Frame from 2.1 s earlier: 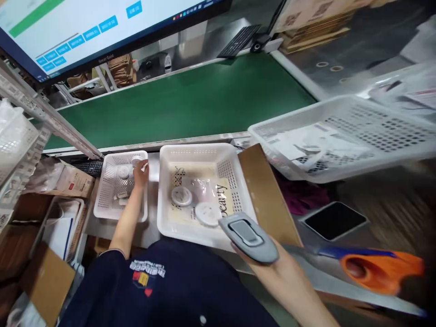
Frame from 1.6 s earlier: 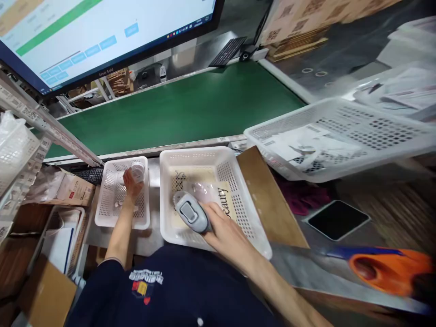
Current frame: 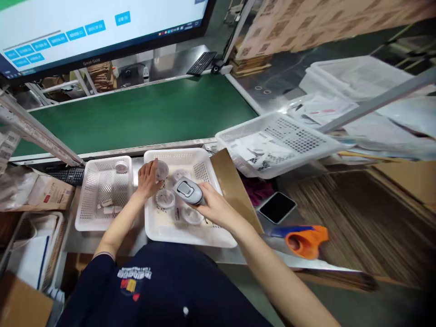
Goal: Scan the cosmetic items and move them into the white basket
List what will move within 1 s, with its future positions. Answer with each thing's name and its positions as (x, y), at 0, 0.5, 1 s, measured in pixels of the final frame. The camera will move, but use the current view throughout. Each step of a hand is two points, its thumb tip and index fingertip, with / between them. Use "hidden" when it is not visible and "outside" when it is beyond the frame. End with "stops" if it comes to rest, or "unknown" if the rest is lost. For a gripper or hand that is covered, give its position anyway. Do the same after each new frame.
grey handheld barcode scanner: (189, 191) (182, 193) (175, 196)
left hand: (157, 180)/(157, 160) (141, 167)/(135, 156) (120, 175)/(118, 173)

